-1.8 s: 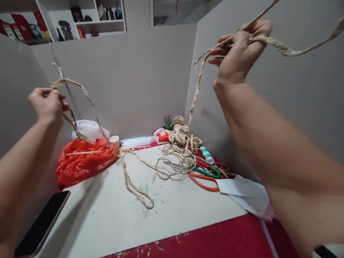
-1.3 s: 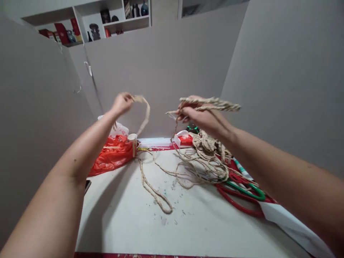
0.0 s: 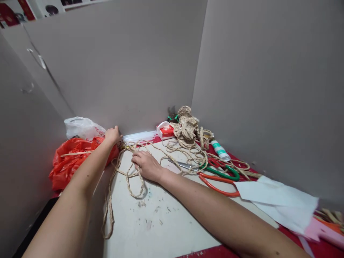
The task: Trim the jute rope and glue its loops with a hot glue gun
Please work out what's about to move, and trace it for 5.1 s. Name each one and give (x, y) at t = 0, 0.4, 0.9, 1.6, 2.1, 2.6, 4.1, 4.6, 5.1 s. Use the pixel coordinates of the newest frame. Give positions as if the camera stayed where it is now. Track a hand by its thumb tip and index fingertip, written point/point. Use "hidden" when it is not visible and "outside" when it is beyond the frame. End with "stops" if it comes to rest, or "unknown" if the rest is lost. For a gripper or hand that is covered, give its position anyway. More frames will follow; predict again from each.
braided jute rope: (123, 176) (121, 177) (105, 192) (111, 194) (119, 187) (121, 185) (123, 196) (121, 188) (121, 189)
left hand: (124, 135)/(119, 130) (128, 130)/(128, 133) (113, 147)/(112, 148) (123, 164)/(123, 168) (125, 167)/(125, 167) unknown
right hand: (137, 165)/(132, 164) (141, 161)/(129, 153) (131, 172)/(118, 163) (128, 155)/(132, 162) (140, 139)/(137, 138) (135, 165)/(138, 171) (130, 161)/(132, 164) (133, 160)/(131, 161) (133, 159)/(134, 162)

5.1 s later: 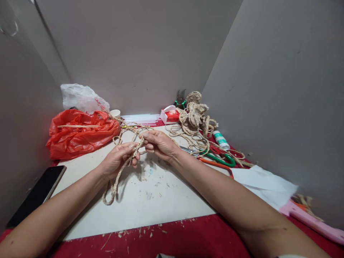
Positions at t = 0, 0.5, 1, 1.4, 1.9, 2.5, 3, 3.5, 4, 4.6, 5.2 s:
braided jute rope: (126, 163) (125, 164) (128, 168) (128, 169) (127, 166) (126, 165) (132, 167) (130, 169) (130, 169) (132, 168) (133, 167)
left hand: (138, 147)/(142, 147) (141, 151)/(144, 152) (140, 149)/(140, 151) (140, 152)/(138, 152) (139, 148)/(140, 153) (141, 151)/(143, 150) (138, 147)/(140, 146) (140, 151)/(140, 151) (140, 149)/(139, 150) (141, 150)/(136, 152) (145, 150)/(142, 147)
right hand: (143, 135)/(141, 139) (141, 133)/(145, 139) (137, 141)/(141, 143) (136, 143)/(137, 145) (137, 142)/(137, 145) (144, 134)/(145, 138) (137, 143)/(141, 146) (137, 145)/(138, 146) (136, 146)/(135, 144) (138, 144)/(137, 145) (138, 141)/(141, 147)

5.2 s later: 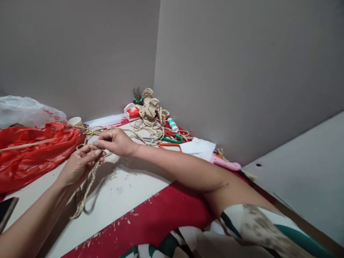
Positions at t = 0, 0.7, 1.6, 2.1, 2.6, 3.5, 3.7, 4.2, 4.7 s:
braided jute rope: (93, 172) (87, 163) (77, 175) (74, 179) (77, 179) (75, 176) stops
pink hot glue gun: (225, 163) (225, 163) (234, 135) (221, 127) (222, 139) (228, 158) (229, 162) (237, 163) (343, 168)
white paper tissue: (198, 148) (198, 148) (207, 128) (213, 99) (191, 135) (199, 136) stops
left hand: (103, 152)/(101, 150) (119, 178)/(114, 179) (120, 179)/(118, 178) (121, 181)/(119, 179) (123, 183)/(121, 177) (180, 143)/(171, 148) (166, 138)/(161, 142) (193, 149)/(193, 143) (168, 131)/(164, 131)
right hand: (91, 145)/(98, 151) (166, 198)/(162, 195) (226, 146)/(228, 148) (211, 118)/(204, 132) (204, 131)/(206, 139) (227, 140)/(213, 161) (232, 144)/(217, 164) (243, 146)/(223, 166) outside/(300, 158)

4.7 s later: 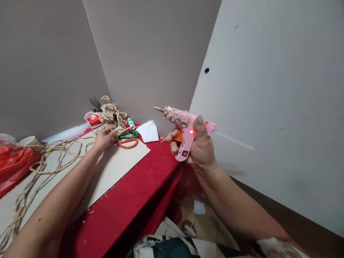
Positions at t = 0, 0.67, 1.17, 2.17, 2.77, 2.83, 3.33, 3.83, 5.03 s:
pink hot glue gun: (185, 128) (216, 127) (242, 127) (178, 117) (107, 128) (94, 135) (90, 154) (90, 160) (91, 161)
white paper tissue: (148, 132) (148, 132) (148, 132) (144, 130) (75, 151) (67, 157) (76, 152) (77, 156) (78, 157)
left hand: (118, 131)/(118, 132) (126, 139)/(125, 137) (131, 146)/(131, 144) (143, 126)/(143, 125) (61, 149)/(61, 147) (54, 151)/(55, 149) (67, 156)/(71, 151) (76, 158)/(80, 157) (80, 162)/(81, 161)

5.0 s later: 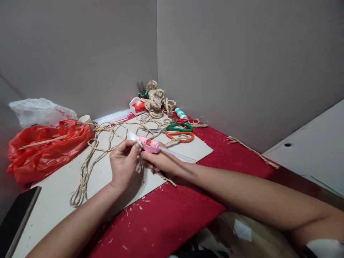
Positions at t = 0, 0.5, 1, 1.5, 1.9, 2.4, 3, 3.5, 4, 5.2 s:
pink hot glue gun: (150, 145) (152, 147) (149, 148) (157, 140) (159, 134) (152, 141) (152, 147) (154, 138) (155, 137) (153, 143)
white paper tissue: (134, 139) (136, 140) (133, 142) (125, 139) (128, 135) (128, 135) (132, 143) (129, 143) (121, 139) (128, 138)
left hand: (140, 145)/(139, 144) (142, 148)/(144, 150) (137, 149)/(139, 153) (122, 140)/(123, 141) (123, 138)/(120, 137) (133, 141)/(133, 136) (132, 146)/(135, 145) (143, 156)/(146, 154) (132, 147)/(132, 142) (139, 148)/(144, 149)
right hand: (140, 155)/(146, 160) (141, 157)/(147, 160) (141, 158)/(147, 165) (144, 149)/(144, 154) (149, 145)/(149, 150) (142, 156)/(148, 160) (144, 162)/(149, 167) (145, 156)/(150, 158) (147, 152)/(148, 154) (146, 155)/(144, 157)

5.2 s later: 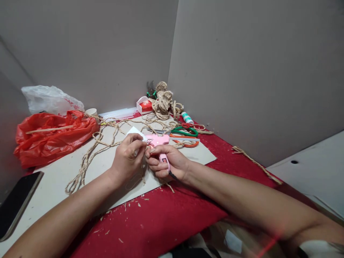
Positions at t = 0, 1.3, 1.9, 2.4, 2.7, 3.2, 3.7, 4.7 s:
pink hot glue gun: (159, 142) (162, 138) (160, 140) (159, 142) (167, 137) (162, 139) (159, 143) (163, 138)
white paper tissue: (135, 134) (134, 131) (141, 134) (141, 139) (135, 137) (138, 130) (135, 135) (137, 131)
left hand: (144, 146)/(149, 147) (132, 138)/(135, 134) (142, 142)/(146, 140) (142, 145)/(142, 150) (137, 147)/(139, 150) (135, 139)/(136, 133) (138, 142)/(143, 139) (133, 139)/(134, 135)
right hand: (150, 153)/(149, 155) (155, 149)/(150, 152) (151, 153)/(147, 155) (149, 157)/(145, 158) (155, 153)/(149, 152) (151, 156)/(146, 155) (148, 161)/(144, 159) (151, 152)/(152, 152)

